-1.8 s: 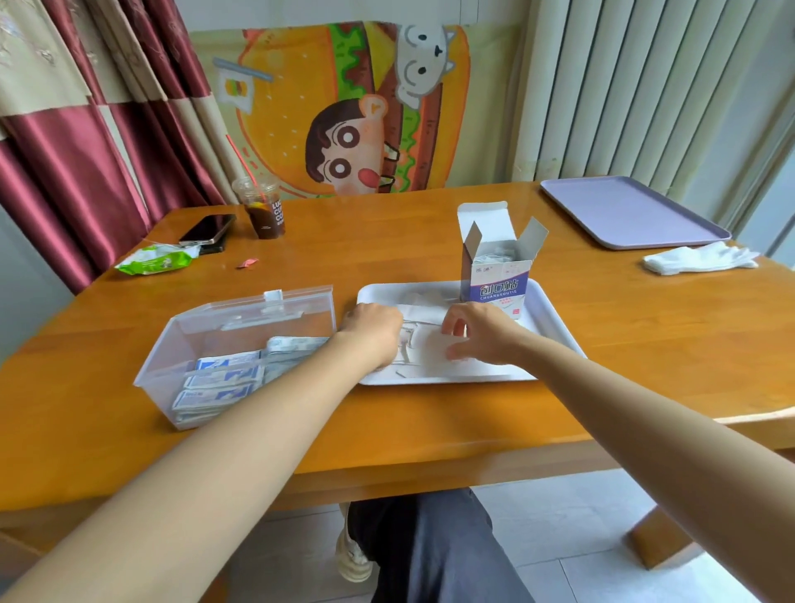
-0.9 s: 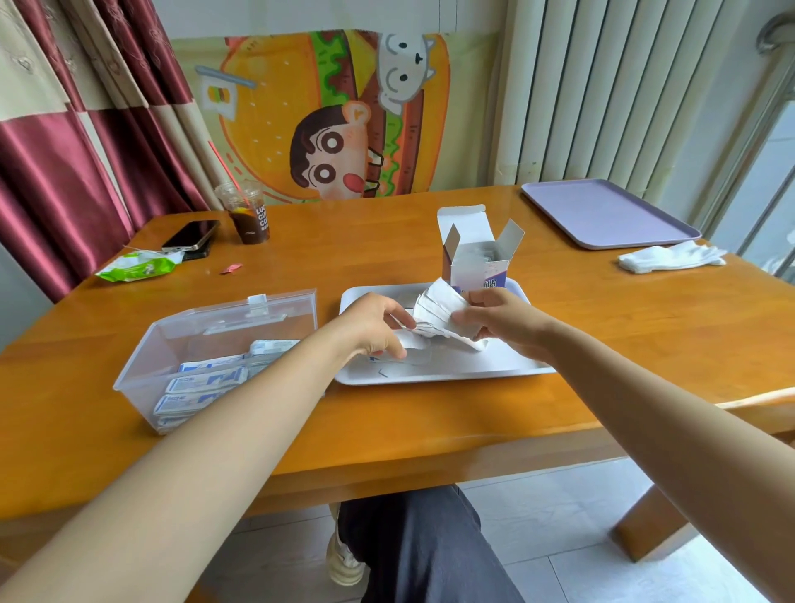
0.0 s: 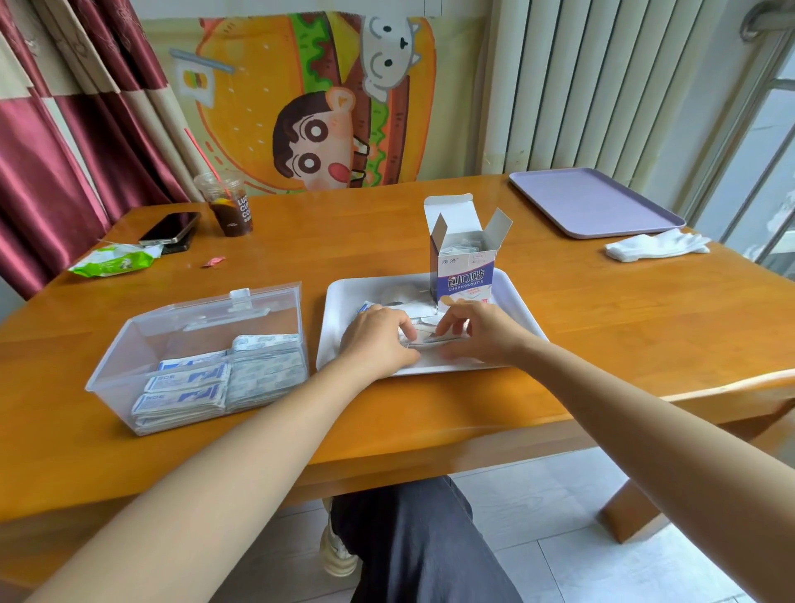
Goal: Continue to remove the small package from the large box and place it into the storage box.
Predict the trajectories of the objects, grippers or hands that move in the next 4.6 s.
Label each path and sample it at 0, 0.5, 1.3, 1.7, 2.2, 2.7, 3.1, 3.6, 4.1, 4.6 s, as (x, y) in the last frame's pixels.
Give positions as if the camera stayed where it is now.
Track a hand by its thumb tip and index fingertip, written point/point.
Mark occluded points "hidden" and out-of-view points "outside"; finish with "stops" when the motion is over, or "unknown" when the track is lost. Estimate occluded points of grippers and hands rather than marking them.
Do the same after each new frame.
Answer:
stack of pale wrapped bandages: (426, 338) (423, 322) (421, 310) (440, 342) (450, 341) (459, 335) (463, 327) (471, 305) (455, 313) (454, 302)
stack of blue-and-white wrapped bandages: hidden hidden hidden hidden hidden hidden (463, 299) (475, 338) stops
left hand: (414, 350)/(414, 336) (409, 296)/(412, 328) (409, 312)/(412, 310) (432, 343)/(429, 335) (417, 326)/(427, 321) (443, 304)/(443, 312) (435, 300)/(437, 312) (399, 302)/(406, 295) (390, 311)/(394, 292) (376, 287)/(372, 307)
right hand: (441, 350)/(440, 335) (444, 321)/(448, 316) (437, 315)/(432, 305) (455, 345)/(453, 337) (476, 338)/(472, 344) (482, 326)/(479, 332) (481, 319)/(480, 316) (496, 308)/(490, 318) (478, 310)/(472, 318) (475, 303)/(466, 314)

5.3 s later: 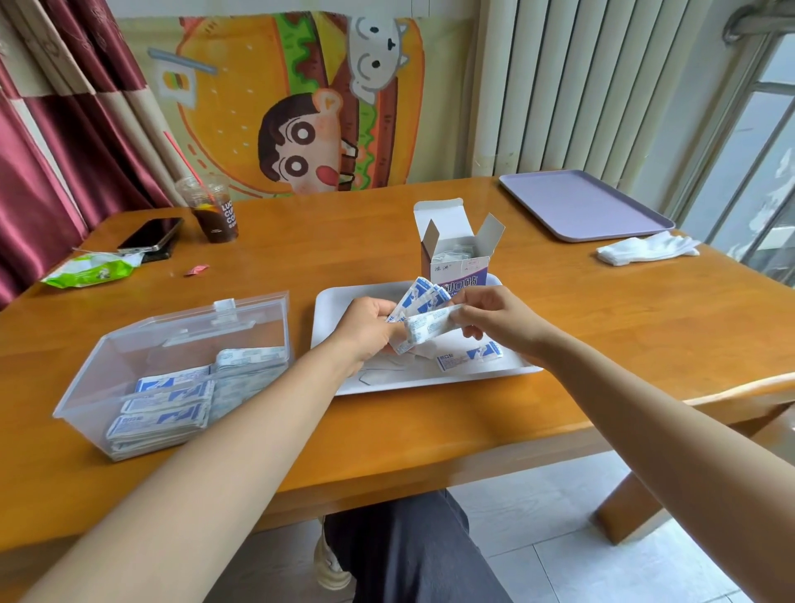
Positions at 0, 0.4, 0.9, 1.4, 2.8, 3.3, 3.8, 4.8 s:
stack of pale wrapped bandages: (431, 324) (438, 331) (442, 334) (468, 313) (470, 315) (432, 362) (436, 335) (432, 346)
left hand: (409, 336)/(419, 319) (409, 318)/(412, 314) (389, 313)/(396, 311) (397, 314)/(407, 313) (413, 294)/(436, 300) (419, 355)/(424, 357) (427, 341)/(417, 324) (429, 331)/(422, 324)
right hand: (455, 315)/(448, 322) (460, 322)/(452, 326) (468, 324)/(456, 323) (497, 308)/(487, 312) (491, 319)/(488, 316) (454, 355)/(453, 351) (458, 340)/(459, 337) (429, 313)/(433, 330)

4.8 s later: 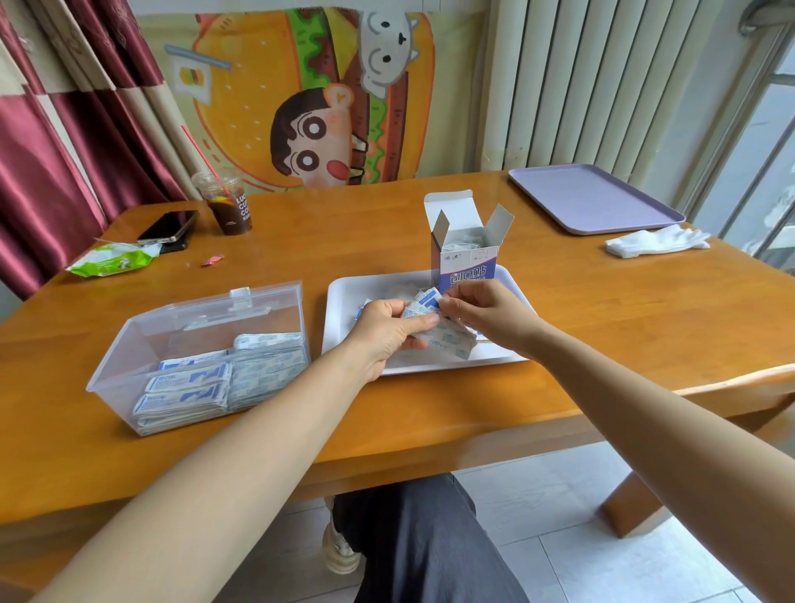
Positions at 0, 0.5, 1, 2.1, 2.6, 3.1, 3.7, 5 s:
stack of pale wrapped bandages: (441, 333) (415, 318) (430, 333) (282, 299) (274, 349) (272, 352) stops
stack of blue-and-white wrapped bandages: (487, 333) (487, 333) hidden hidden hidden hidden (466, 326) (468, 342)
left hand: (439, 317)/(432, 311) (412, 311)/(406, 303) (437, 337)/(425, 325) (262, 294)/(266, 305) (266, 365)/(268, 359) (273, 347)/(259, 372) (410, 320)/(416, 318) (462, 342)/(456, 340)
right hand: (439, 300)/(443, 317) (479, 293)/(477, 300) (449, 331)/(451, 329) (299, 289)/(291, 288) (289, 300)/(281, 304) (299, 297)/(292, 299) (475, 338)/(472, 315) (482, 315)/(477, 321)

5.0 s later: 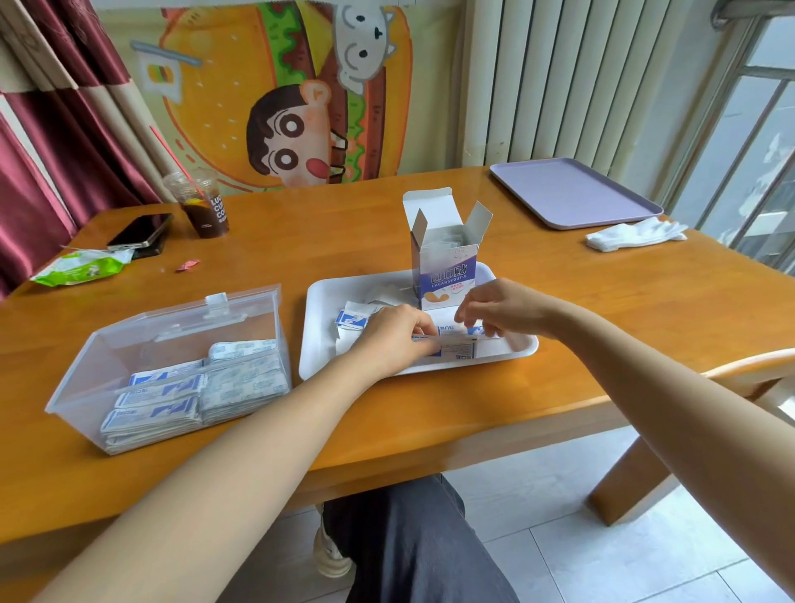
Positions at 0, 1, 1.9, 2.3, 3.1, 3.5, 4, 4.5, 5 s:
stack of blue-and-white wrapped bandages: (447, 344) (450, 344) (436, 328) (292, 280) (149, 371) (145, 376) (161, 377) stops
left hand: (443, 343)/(438, 341) (434, 344)/(431, 324) (424, 334)/(425, 334) (283, 286)/(296, 287) (102, 367)/(85, 364) (127, 356)/(136, 354) (144, 366)/(160, 366) (181, 267)/(202, 279) (357, 311)/(376, 306)
right hand: (463, 315)/(458, 321) (443, 335)/(455, 339) (455, 325)/(450, 335) (329, 275)/(319, 284) (186, 340)/(180, 343) (189, 360)/(185, 356) (196, 339)/(191, 344) (221, 281)/(203, 297) (406, 329)/(395, 320)

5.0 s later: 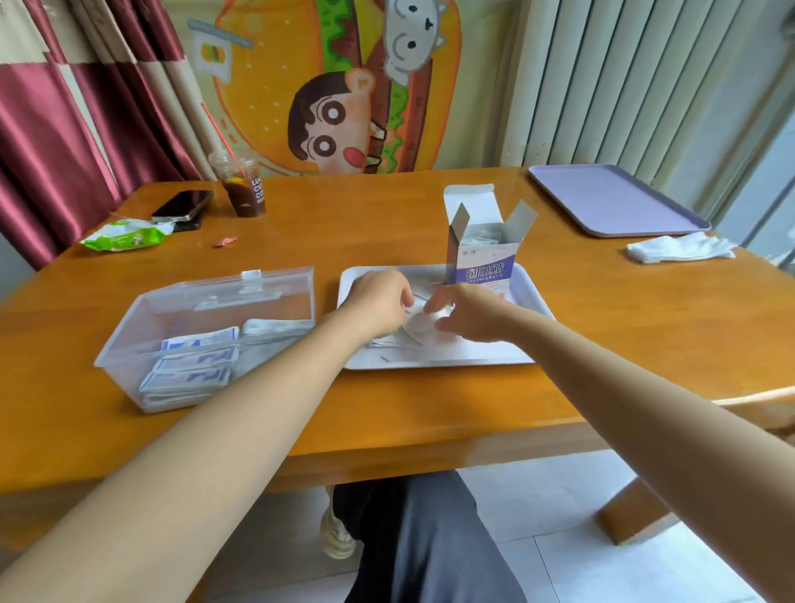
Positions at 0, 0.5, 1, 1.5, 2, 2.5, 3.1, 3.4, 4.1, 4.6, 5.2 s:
stack of blue-and-white wrapped bandages: (420, 326) (419, 324) (428, 298) (437, 299) (437, 314) (436, 296) (423, 295) (433, 292) (474, 290) (485, 307) (472, 302)
left hand: (391, 300)/(410, 297) (396, 330)/(397, 299) (401, 341)/(404, 308) (417, 307)/(421, 304) (428, 332)/(424, 314) (434, 280)/(433, 309) (414, 301)/(423, 291) (423, 301)/(422, 288) (441, 306)/(432, 295) (450, 314)/(442, 305) (456, 295)/(465, 295)
right hand: (438, 322)/(427, 312) (429, 333)/(427, 312) (433, 331)/(462, 317) (434, 318)/(444, 301) (442, 323)/(443, 313) (457, 296)/(449, 298) (417, 307)/(429, 291) (427, 300)/(427, 299) (464, 298)/(463, 297) (481, 312)/(488, 313) (466, 309)/(482, 308)

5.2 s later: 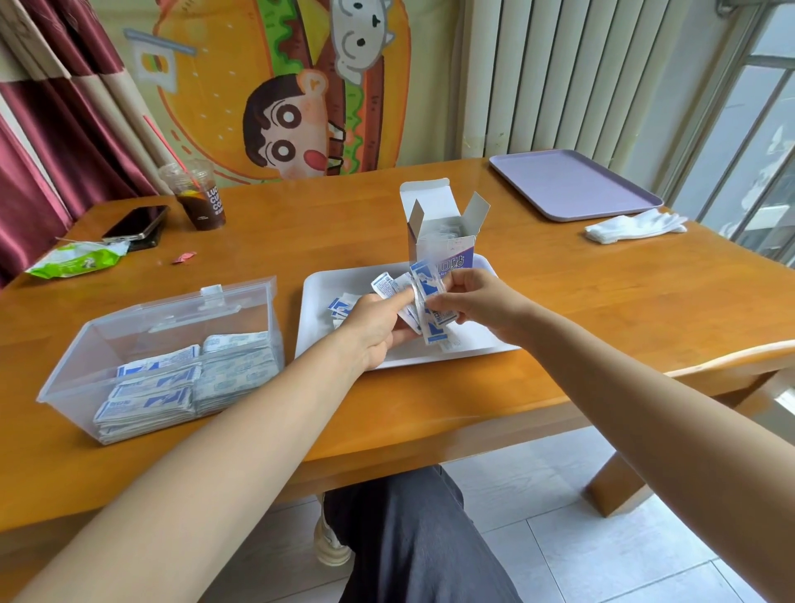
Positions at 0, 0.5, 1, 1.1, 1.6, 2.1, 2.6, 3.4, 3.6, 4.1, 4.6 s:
stack of blue-and-white wrapped bandages: (429, 298) (457, 295) (439, 295) (432, 300) (391, 331) (398, 337) (385, 296) (141, 349) (134, 374) (121, 376) (100, 386)
left hand: (417, 292)/(426, 291) (396, 302)/(400, 304) (419, 300)/(420, 304) (419, 301)/(426, 297) (383, 332)/(384, 322) (388, 338)/(390, 332) (370, 288)/(379, 297) (83, 337)/(67, 334) (80, 362)/(82, 363) (84, 353)/(75, 352) (282, 284)/(289, 287)
right hand: (428, 305)/(443, 303) (458, 303)/(472, 300) (439, 302)/(439, 303) (431, 311)/(437, 310) (405, 338)/(402, 324) (418, 346)/(419, 334) (399, 301)/(402, 302) (198, 328)/(189, 342) (182, 360)/(186, 364) (167, 355)/(177, 355) (341, 291)/(349, 303)

